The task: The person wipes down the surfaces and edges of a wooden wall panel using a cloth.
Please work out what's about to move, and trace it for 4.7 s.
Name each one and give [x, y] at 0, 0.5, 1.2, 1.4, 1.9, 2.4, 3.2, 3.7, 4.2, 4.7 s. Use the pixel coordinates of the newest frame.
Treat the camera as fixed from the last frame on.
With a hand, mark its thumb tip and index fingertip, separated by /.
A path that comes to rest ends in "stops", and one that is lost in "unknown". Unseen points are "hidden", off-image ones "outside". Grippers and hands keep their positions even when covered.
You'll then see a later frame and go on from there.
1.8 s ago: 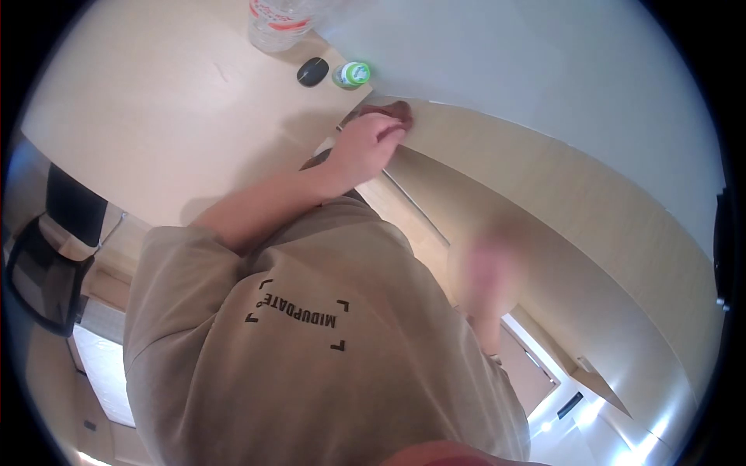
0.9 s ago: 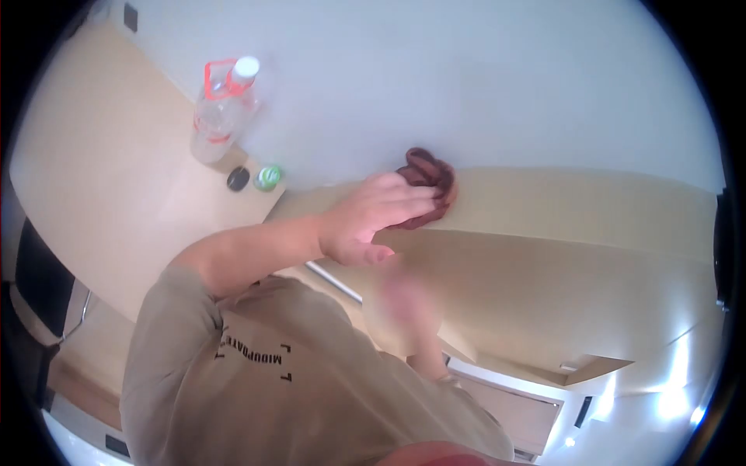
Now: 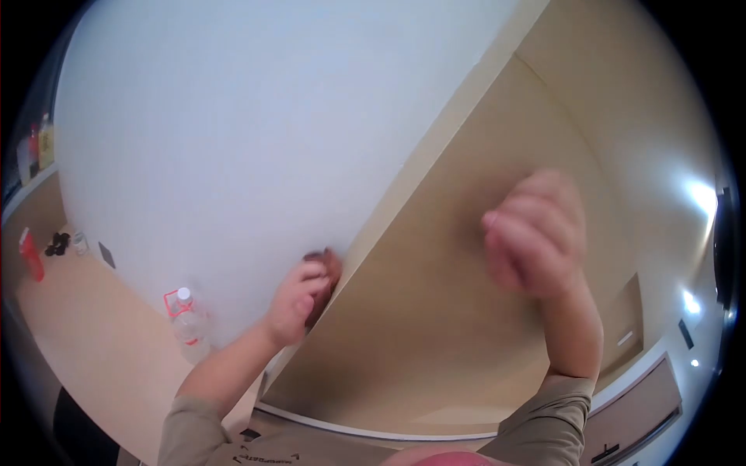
brown cloth: [325, 275] [323, 277] [290, 326] [391, 205] [450, 104] [395, 164] [572, 168] [601, 212] [609, 233] [613, 246]
left hand: [310, 308]/[327, 285] [321, 306]/[324, 303] [290, 351]/[288, 349] [365, 254]/[366, 253] [431, 124]/[425, 128] [389, 203]/[377, 191] [561, 181]/[565, 168] [595, 222]/[597, 209] unknown
right hand: [500, 226]/[499, 222] [571, 66]/[538, 39] [586, 73]/[551, 75] [581, 80]/[531, 60] [550, 75]/[503, 40] [382, 278]/[337, 285] [563, 267]/[554, 276] [593, 283]/[588, 288] [604, 289]/[600, 292] [612, 293]/[608, 295]

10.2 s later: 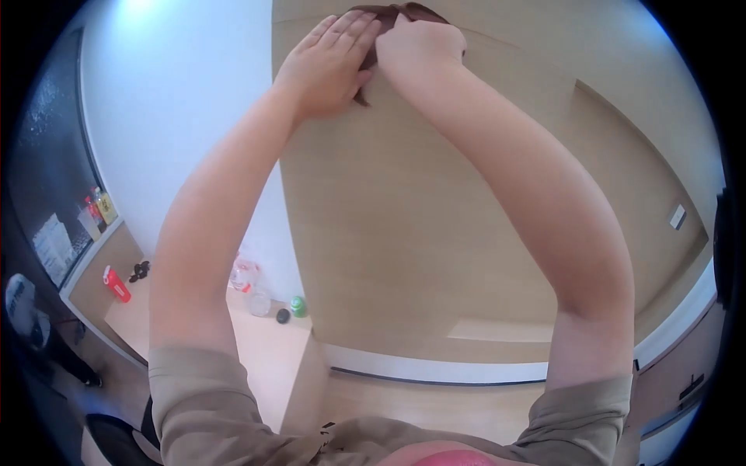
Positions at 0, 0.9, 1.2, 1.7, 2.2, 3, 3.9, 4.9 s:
brown cloth: [390, 26] [339, 24] [462, 36] [546, 73] [414, 38] [427, 34] [467, 71] [462, 89]
left hand: [365, 64]/[375, 22] [327, 69]/[336, 16] [452, 96]/[462, 30] [536, 123]/[547, 65] [391, 81]/[407, 34] [434, 105]/[442, 49] [425, 118]/[452, 90] [436, 129]/[463, 88]
right hand: [409, 61]/[404, 51] [339, 65]/[357, 20] [463, 50]/[473, 35] [548, 91]/[568, 70] [416, 61]/[433, 51] [404, 53]/[412, 31] [459, 114]/[462, 96] [443, 134]/[460, 88]

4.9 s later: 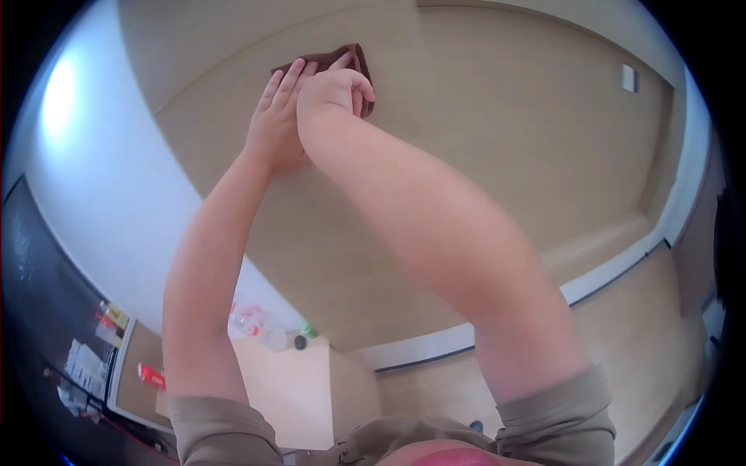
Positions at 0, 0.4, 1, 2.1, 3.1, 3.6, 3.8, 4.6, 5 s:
brown cloth: [328, 72] [412, 39] [300, 106] [320, 103] [325, 148] [228, 193] [249, 194] [423, 142] [324, 188]
left hand: [322, 121]/[323, 72] [428, 91]/[416, 42] [303, 158]/[307, 118] [363, 153]/[357, 111] [312, 181]/[318, 147] [226, 215]/[228, 191] [247, 215]/[249, 191] [412, 174]/[420, 149] [313, 218]/[326, 196]
right hand: [333, 120]/[330, 72] [421, 75]/[414, 43] [317, 158]/[322, 135] [366, 147]/[365, 134] [338, 160]/[351, 144] [246, 206]/[252, 201] [267, 206]/[272, 200] [435, 159]/[444, 150] [340, 214]/[350, 209]

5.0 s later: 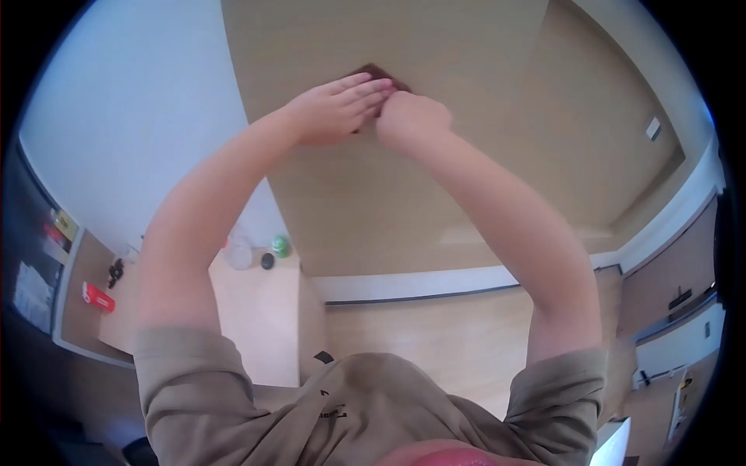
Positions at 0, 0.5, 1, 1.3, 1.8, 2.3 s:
brown cloth: [380, 91] [274, 106] [390, 113] [474, 126] [406, 145] [285, 156]
left hand: [356, 118]/[379, 100] [274, 135]/[282, 110] [400, 148]/[391, 110] [472, 156]/[483, 129] [379, 166]/[404, 145] [293, 176]/[272, 148]
right hand: [390, 122]/[397, 121] [281, 131]/[289, 133] [407, 125]/[413, 127] [487, 146]/[492, 143] [402, 164]/[415, 162] [322, 189]/[330, 177]

